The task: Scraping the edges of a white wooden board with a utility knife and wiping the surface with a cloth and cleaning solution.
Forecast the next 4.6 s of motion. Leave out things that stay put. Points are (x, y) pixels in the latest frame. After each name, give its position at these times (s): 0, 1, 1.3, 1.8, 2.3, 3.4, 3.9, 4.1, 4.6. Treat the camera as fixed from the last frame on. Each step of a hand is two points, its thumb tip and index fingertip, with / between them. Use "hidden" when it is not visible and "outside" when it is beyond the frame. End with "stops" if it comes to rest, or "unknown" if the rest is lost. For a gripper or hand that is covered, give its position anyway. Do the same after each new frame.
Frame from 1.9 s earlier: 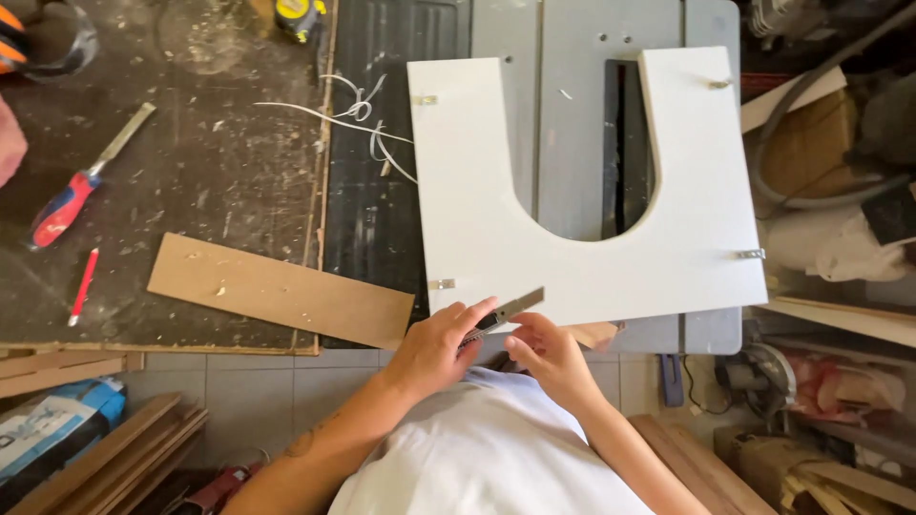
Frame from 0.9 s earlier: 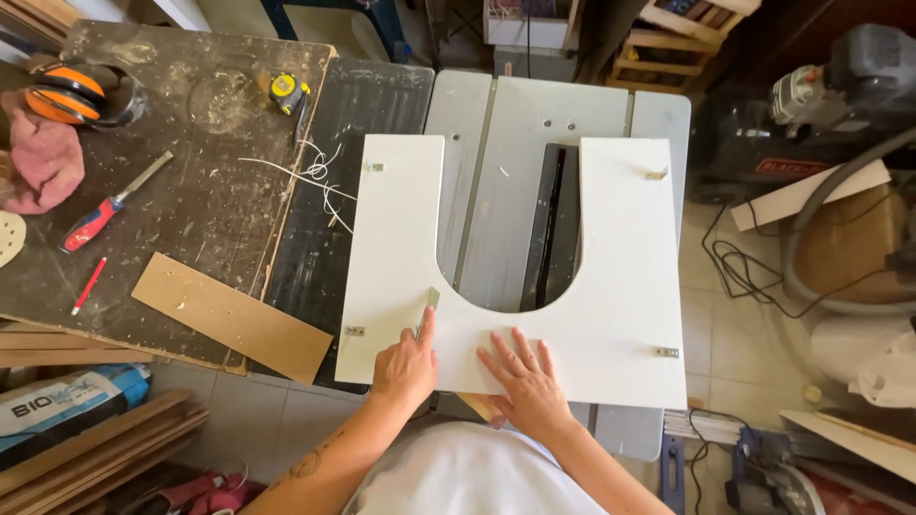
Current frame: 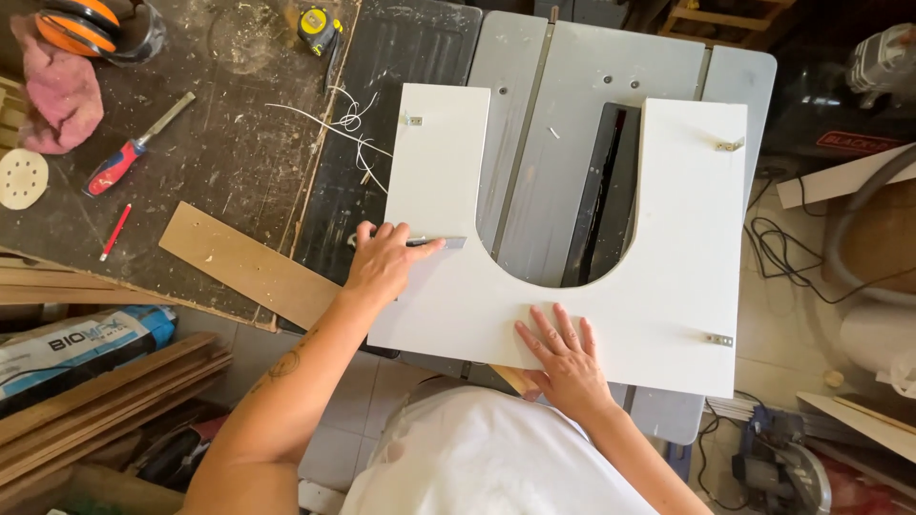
utility knife: (409, 240) (413, 236) (408, 228) (407, 223) (412, 234) (414, 240) (428, 247) (444, 266) (459, 284)
left hand: (402, 259)/(436, 248) (401, 248)/(438, 245) (397, 242)/(435, 235) (399, 239)/(434, 234) (405, 246)/(439, 244) (409, 254)/(440, 249) (421, 259)/(452, 257) (439, 276)/(470, 277) (455, 298)/(487, 289)

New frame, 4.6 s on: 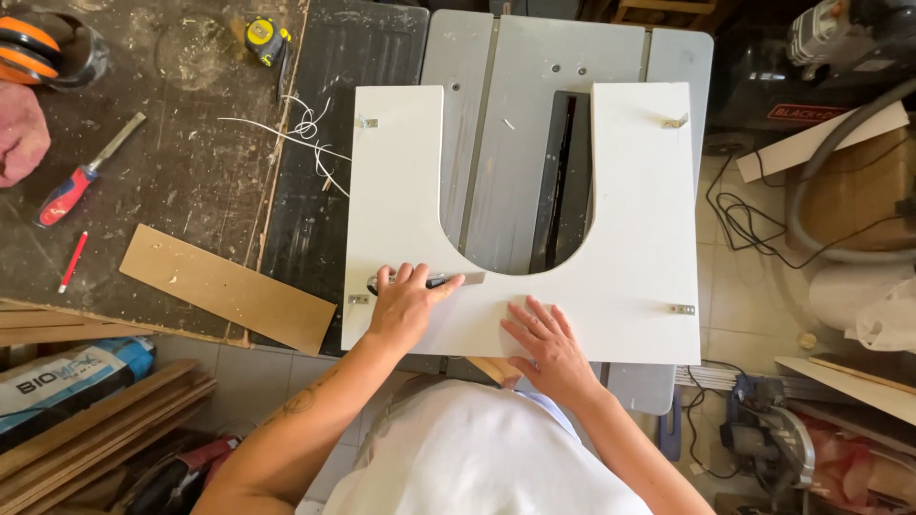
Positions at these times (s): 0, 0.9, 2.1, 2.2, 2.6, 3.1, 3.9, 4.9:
utility knife: (428, 282) (459, 296) (475, 301) (494, 300) (523, 300) (538, 303) (561, 296) (596, 240)
left hand: (425, 296)/(456, 283) (454, 311)/(487, 296) (470, 321)/(501, 293) (491, 319)/(524, 289) (521, 318)/(549, 289) (539, 325)/(555, 286) (563, 325)/(573, 280) (616, 270)/(605, 222)
right hand: (510, 363)/(502, 325) (536, 367)/(527, 338) (543, 372)/(536, 337) (540, 372)/(533, 339) (617, 330)/(616, 307) (621, 338)/(613, 308) (621, 336)/(614, 308) (629, 331)/(622, 302)

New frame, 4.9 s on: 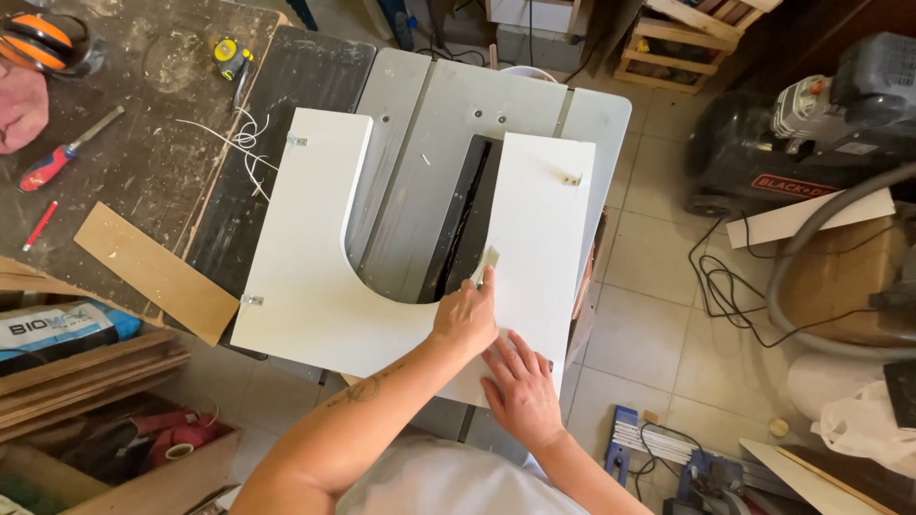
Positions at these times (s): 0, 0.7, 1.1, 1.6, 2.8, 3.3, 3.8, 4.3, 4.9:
utility knife: (475, 283) (478, 275) (406, 314) (321, 273) (328, 249) (332, 242) (340, 216) (337, 224) (341, 202)
left hand: (487, 315)/(489, 267) (487, 311)/(489, 258) (414, 344)/(421, 294) (331, 296)/(326, 259) (331, 275)/(335, 240) (335, 266)/(339, 234) (346, 240)/(347, 208) (335, 247)/(345, 216) (344, 225)/(349, 195)
right hand: (486, 377)/(483, 347) (486, 376)/(485, 348) (487, 377)/(486, 351) (418, 365)/(420, 337) (415, 357)/(416, 334) stops

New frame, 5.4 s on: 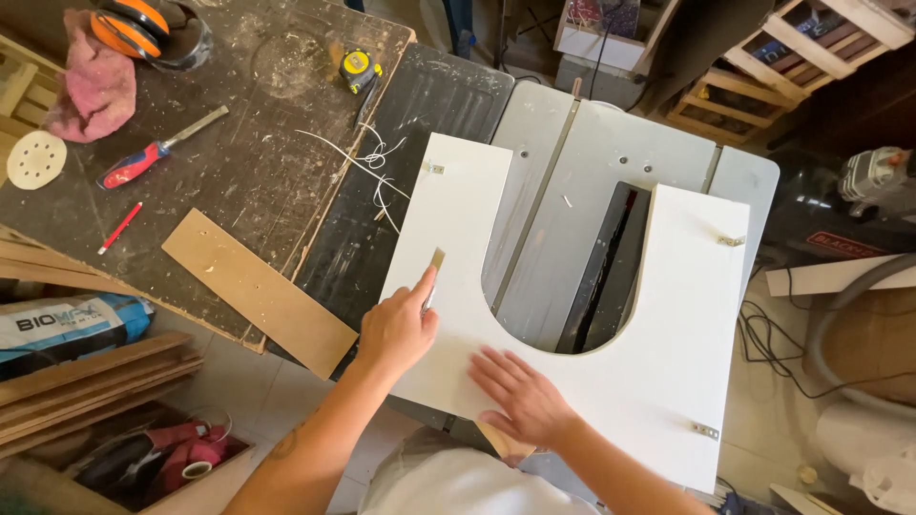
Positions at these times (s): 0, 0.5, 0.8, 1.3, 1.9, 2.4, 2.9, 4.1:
utility knife: (426, 286) (356, 337) (388, 325) (419, 313) (425, 319) (428, 318) (427, 319) (423, 336)
left hand: (427, 310)/(431, 267) (370, 351)/(353, 311) (397, 343)/(389, 326) (437, 323)/(451, 304) (449, 325)/(463, 312) (450, 327)/(461, 316) (453, 326)/(464, 316) (443, 341)/(463, 321)
right hand: (478, 417)/(468, 369) (474, 242)/(480, 201) (477, 385)/(481, 326) (574, 415)/(607, 377) (572, 413)/(605, 376) (571, 413)/(605, 375) (572, 414)/(604, 376) (417, 440)/(417, 377)

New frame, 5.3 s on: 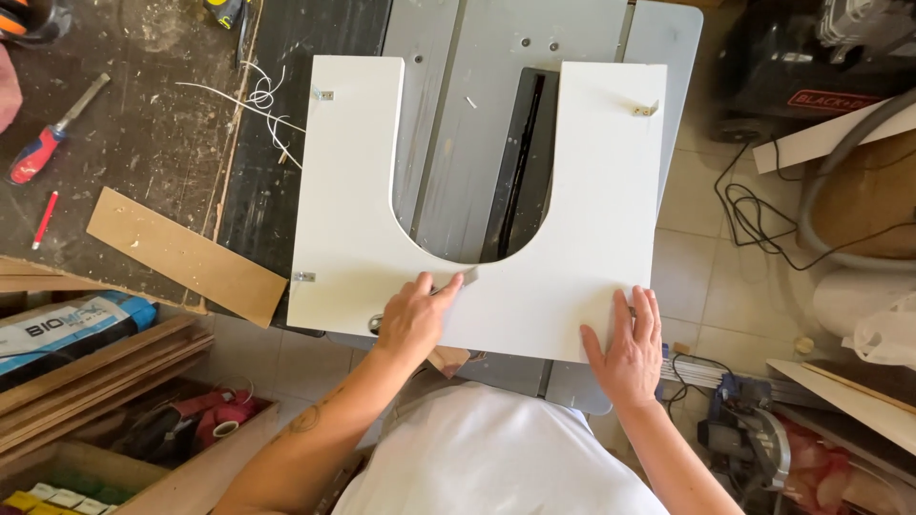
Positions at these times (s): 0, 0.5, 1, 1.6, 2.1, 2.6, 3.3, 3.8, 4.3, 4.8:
utility knife: (428, 296) (469, 287) (493, 275) (510, 261) (502, 250) (506, 241) (524, 237) (523, 233) (525, 223) (525, 234)
left hand: (435, 305)/(456, 283) (483, 291)/(496, 271) (505, 285)/(509, 265) (505, 283)/(524, 246) (500, 270)/(490, 243) (511, 252)/(525, 221) (531, 254)/(537, 224) (534, 248)/(536, 219) (540, 236)/(540, 208) (538, 249)/(538, 219)
right hand: (583, 327)/(618, 295) (582, 328)/(615, 294) (583, 327)/(614, 294) (587, 326)/(618, 293) (528, 257)/(546, 205) (565, 293)/(598, 243) stops

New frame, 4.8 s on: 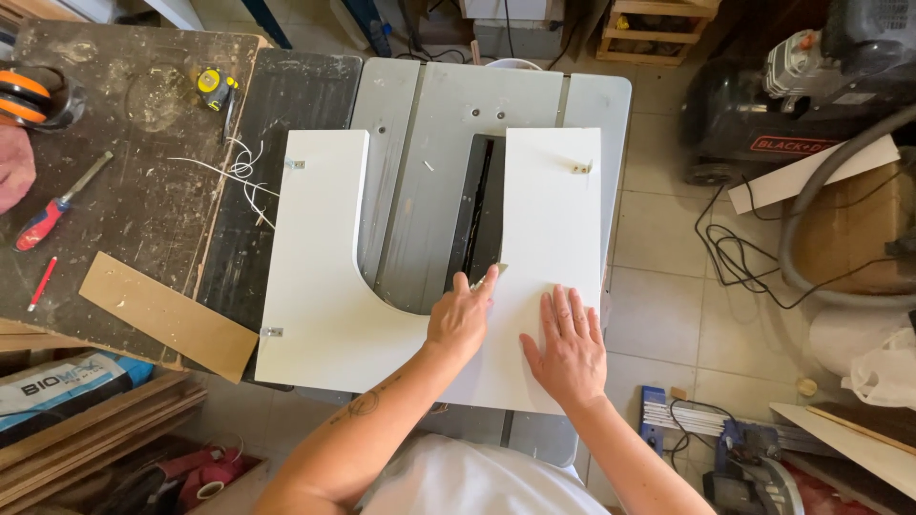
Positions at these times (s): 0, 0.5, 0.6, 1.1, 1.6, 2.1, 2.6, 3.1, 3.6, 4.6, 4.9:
utility knife: (477, 286) (475, 283) (475, 279) (478, 272) (477, 270) (478, 263) (482, 254) (482, 256) (481, 260) (424, 274) (400, 305)
left hand: (488, 300)/(490, 271) (487, 298)/(489, 270) (485, 291)/(488, 264) (484, 280)/(491, 262) (481, 280)/(490, 260) (484, 276)/(495, 259) (489, 267)/(499, 246) (488, 267)/(497, 247) (487, 273)/(499, 253) (434, 285)/(444, 255) (411, 318)/(419, 289)
right hand: (523, 336)/(544, 298) (523, 335)/(544, 297) (523, 336)/(544, 297) (524, 336)/(545, 297) (523, 336)/(544, 297) (522, 335)/(543, 297) (522, 336)/(543, 298) (523, 337)/(543, 298) (522, 337)/(543, 298) (425, 388)/(433, 326) (472, 325)/(488, 277)

